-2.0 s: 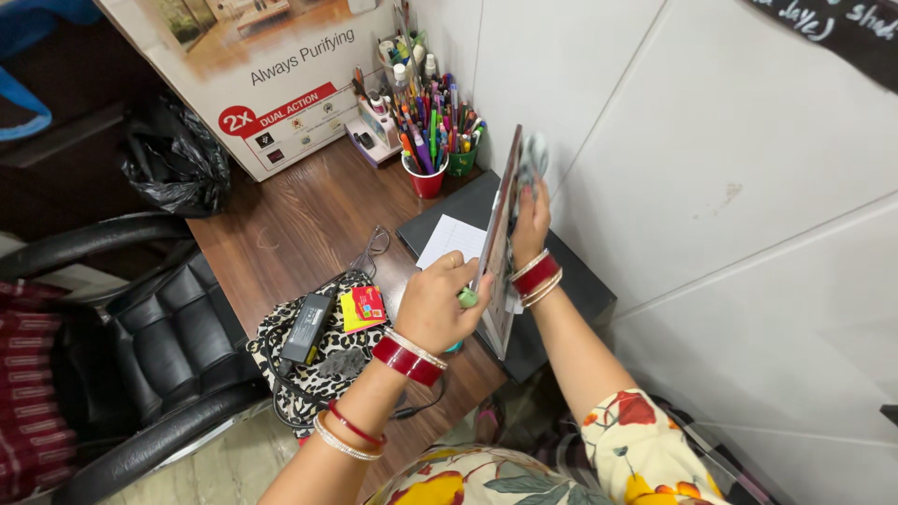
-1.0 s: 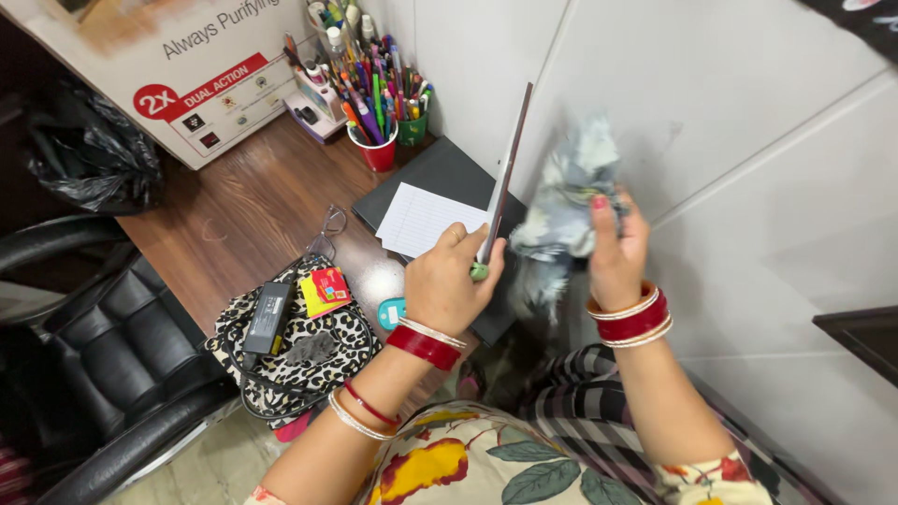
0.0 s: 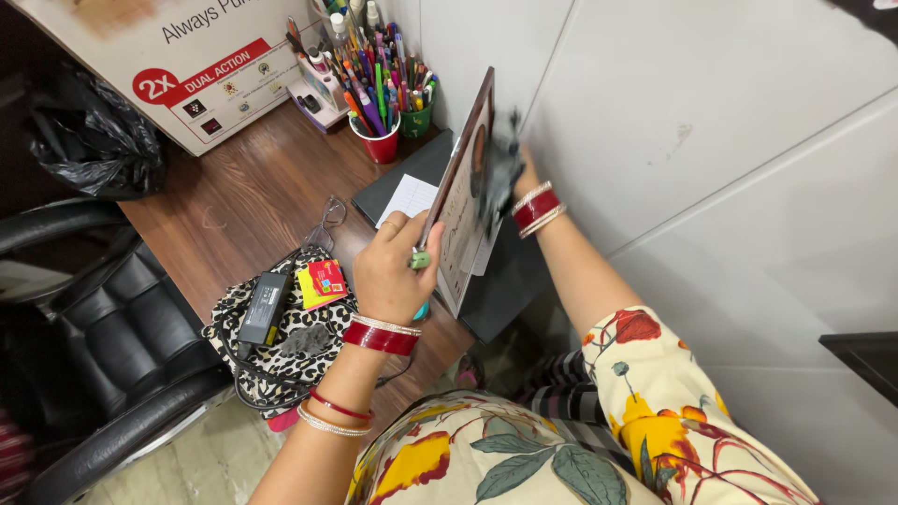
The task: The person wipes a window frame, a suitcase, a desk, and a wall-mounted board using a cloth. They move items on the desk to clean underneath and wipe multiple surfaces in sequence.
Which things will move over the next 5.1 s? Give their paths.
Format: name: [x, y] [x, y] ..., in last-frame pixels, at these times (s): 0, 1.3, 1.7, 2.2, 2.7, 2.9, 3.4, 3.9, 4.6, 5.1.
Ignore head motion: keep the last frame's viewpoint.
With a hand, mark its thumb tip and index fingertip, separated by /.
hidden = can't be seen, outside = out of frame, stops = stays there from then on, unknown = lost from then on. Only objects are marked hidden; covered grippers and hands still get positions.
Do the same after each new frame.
framed farewell plaque with white back: [463, 196] [423, 250] [436, 253] [423, 264] [256, 269] [252, 296] [294, 337] [280, 356] [289, 363] [298, 361]
blue floral cleaning cloth: [498, 171] [425, 268] [410, 261] [537, 251] [502, 239] [493, 238] [488, 273] [484, 283] [359, 338] [407, 302]
lined paper sheets: [415, 205] [415, 205] [415, 205] [415, 205] [415, 205] [411, 166] [387, 225] [355, 257] [211, 401] [268, 400]
small green clip: [420, 258] [337, 251] [336, 265] [335, 282] hidden hidden hidden hidden hidden [193, 435]
left hand: [441, 228]/[430, 215] [366, 244]/[368, 240] [353, 244]/[381, 240] [358, 260]/[368, 258] [160, 299]/[171, 290] [161, 329]/[176, 319] [194, 351]/[217, 332] [167, 378]/[194, 350] [190, 403]/[220, 388] [227, 405]/[228, 403]
right hand: [502, 126]/[487, 131] [441, 266]/[454, 227] [409, 274]/[386, 228] [530, 256]/[521, 227] [490, 238]/[491, 205] [450, 251]/[462, 208] [451, 319]/[456, 260] [442, 299]/[449, 257] [343, 395]/[297, 378] [416, 288]/[402, 266]

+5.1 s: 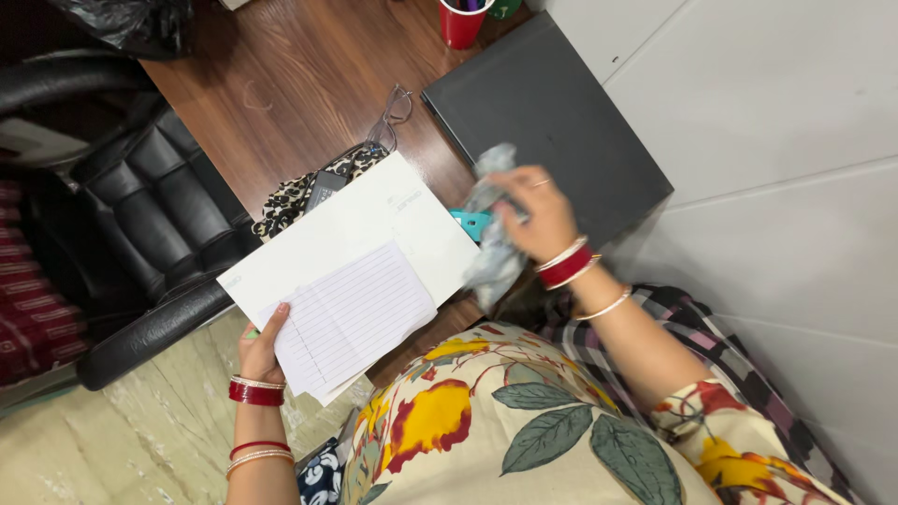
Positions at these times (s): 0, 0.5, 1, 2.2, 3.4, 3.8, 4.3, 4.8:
framed farewell plaque with white back: [354, 271] [355, 273] [349, 281] [351, 265] [343, 266] [343, 271] [352, 282] [352, 293]
blue floral cleaning cloth: [494, 227] [458, 137] [491, 111] [546, 152] [569, 260] [590, 223] [608, 147] [489, 122]
lined paper sheets: [351, 320] [351, 315] [348, 312] [348, 303] [338, 297] [337, 299] [350, 305] [357, 307]
small green clip: [253, 334] [248, 333] [241, 336] [240, 325] hidden hidden hidden [249, 377]
left hand: [285, 309]/[283, 306] [280, 307]/[280, 304] [274, 313]/[275, 312] [269, 297]/[272, 287] [251, 295]/[267, 282] [252, 298]/[271, 287] [264, 314]/[278, 309] [263, 340]/[271, 337]
right hand: [505, 212]/[495, 185] [447, 145]/[430, 113] [493, 98]/[489, 72] [552, 160]/[545, 126] [592, 286]/[567, 242] [577, 257]/[556, 213] [598, 142]/[593, 97] [462, 147]/[434, 113]

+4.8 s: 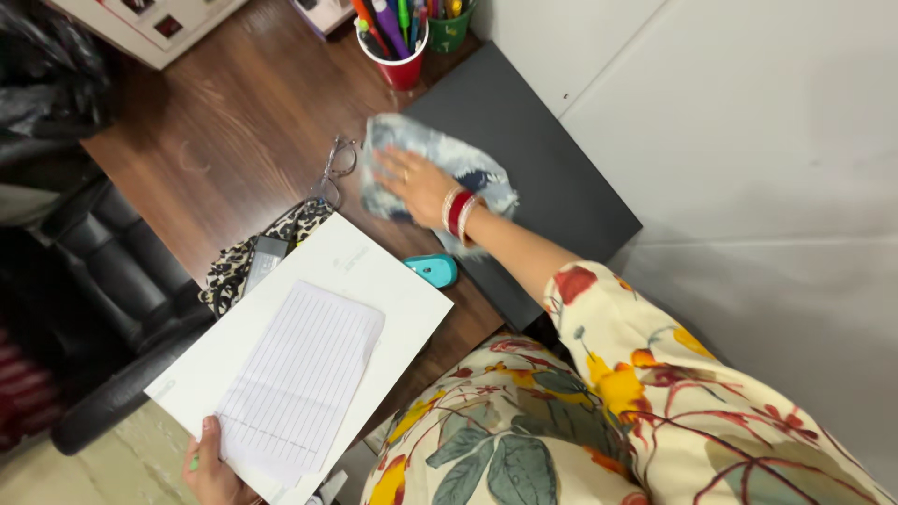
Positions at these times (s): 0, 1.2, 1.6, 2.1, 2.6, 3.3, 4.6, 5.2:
framed farewell plaque with white back: [303, 359] [486, 187] [487, 167] [493, 158] [495, 169] stops
blue floral cleaning cloth: [435, 171] [591, 318] [599, 336] [594, 328] [525, 334] [552, 333] [613, 279] [445, 355]
small green clip: [194, 463] hidden hidden hidden hidden hidden hidden [209, 352]
red and yellow cards: hidden [330, 267] [330, 267] [330, 267] [327, 266] [354, 249] [581, 197] [576, 199]
white and teal computer mouse: [429, 271] [429, 271] [429, 271] [429, 271] [446, 292] [543, 275] [612, 232] [612, 232]
left hand: [207, 423]/[220, 413] [572, 242]/[581, 210] [565, 236]/[576, 211] [545, 214]/[536, 195] [351, 282]/[299, 242] [353, 246]/[330, 246] [567, 195]/[562, 153] [230, 317]/[222, 310]
right hand: [408, 199]/[373, 168] [602, 332]/[586, 311] [623, 346]/[605, 324] [613, 331]/[599, 322] [483, 331]/[449, 289] [559, 289]/[554, 284] [639, 261]/[658, 239] [420, 348]/[403, 311]

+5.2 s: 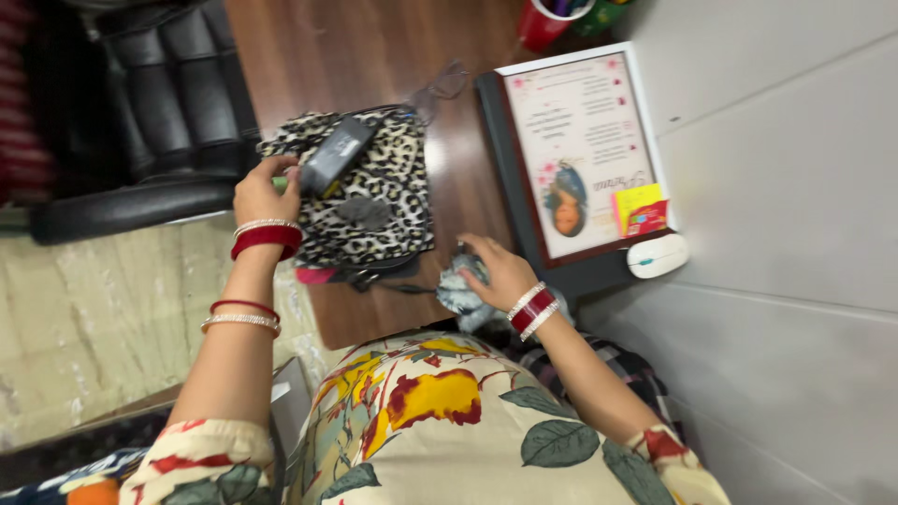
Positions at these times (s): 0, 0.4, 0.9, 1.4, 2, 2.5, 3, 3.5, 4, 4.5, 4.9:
blue floral cleaning cloth: [474, 292] [454, 288] [461, 295] [458, 297] [454, 291] [476, 251] [466, 258] stops
small green clip: [281, 181] [301, 129] [313, 122] [307, 98] stops
black laptop charger with cable: [334, 156] [334, 156] [334, 156] [334, 156] [349, 150] [332, 158] [348, 67] [373, 78] outside [545, 106] [600, 102]
left hand: [297, 166]/[292, 156] [315, 138]/[311, 122] [320, 134]/[323, 105] [304, 107]/[309, 82] [355, 191]/[318, 135] [333, 203]/[312, 127] [396, 156]/[371, 109] [400, 142]/[359, 62] [476, 45]/outside [556, 164]/[530, 75] [588, 149]/[575, 79]
right hand: [459, 274]/[460, 233] [399, 298]/[412, 232] [411, 289]/[408, 251] [411, 287]/[409, 251] [414, 284]/[406, 248] [463, 233]/[502, 185] [528, 169]/[462, 128] [594, 152]/[454, 211] [582, 270]/[512, 193] [691, 127]/[647, 84] [634, 112]/[676, 83]

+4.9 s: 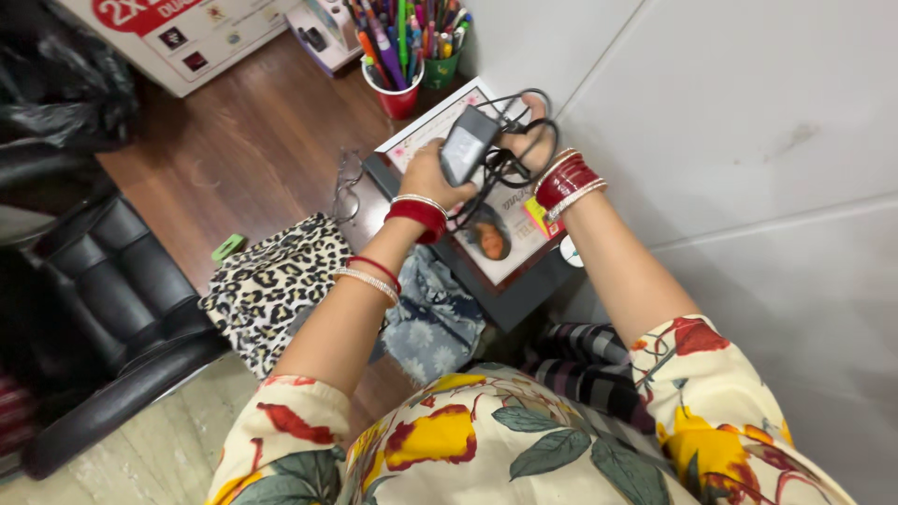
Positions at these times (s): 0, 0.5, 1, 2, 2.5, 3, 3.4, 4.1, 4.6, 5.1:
blue floral cleaning cloth: [429, 320] [429, 320] [429, 320] outside outside outside outside outside outside outside
black laptop charger with cable: [467, 144] [460, 118] [452, 124] stops
left hand: [473, 188]/[436, 138] [454, 153]/[434, 119] [399, 149]/[399, 134] [303, 331]/[286, 297] [398, 278]/[389, 240] [438, 244]/[429, 204] [376, 238]/[360, 201] [374, 244]/[359, 207] [425, 294]/[434, 259] [570, 400]/[605, 372]
right hand: [500, 139]/[525, 100] [511, 122]/[498, 124] [516, 168]/[528, 108] outside [820, 70]/[816, 23] outside outside outside unknown

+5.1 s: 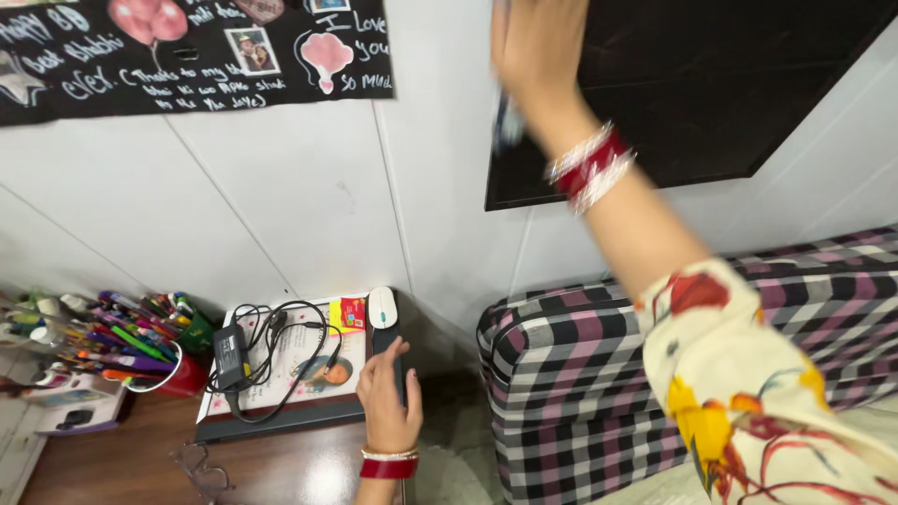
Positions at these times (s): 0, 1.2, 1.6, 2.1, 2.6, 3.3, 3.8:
blue floral cleaning cloth: [507, 119] [818, 2] [821, 31] [825, 65] [742, 176] [576, 245] [740, 191]
left hand: [410, 375]/[396, 342] [546, 172]/[540, 126] [532, 35]/[494, 2] [534, 45]/[493, 6] [528, 54]/[485, 22] [518, 61]/[480, 25] [647, 119]/[637, 79]
right hand: [505, 20]/[515, 7] [721, 89]/[749, 49] outside [850, 42]/[877, 18] [756, 132]/[760, 124] [569, 231]/[572, 215] [783, 168]/[789, 140]

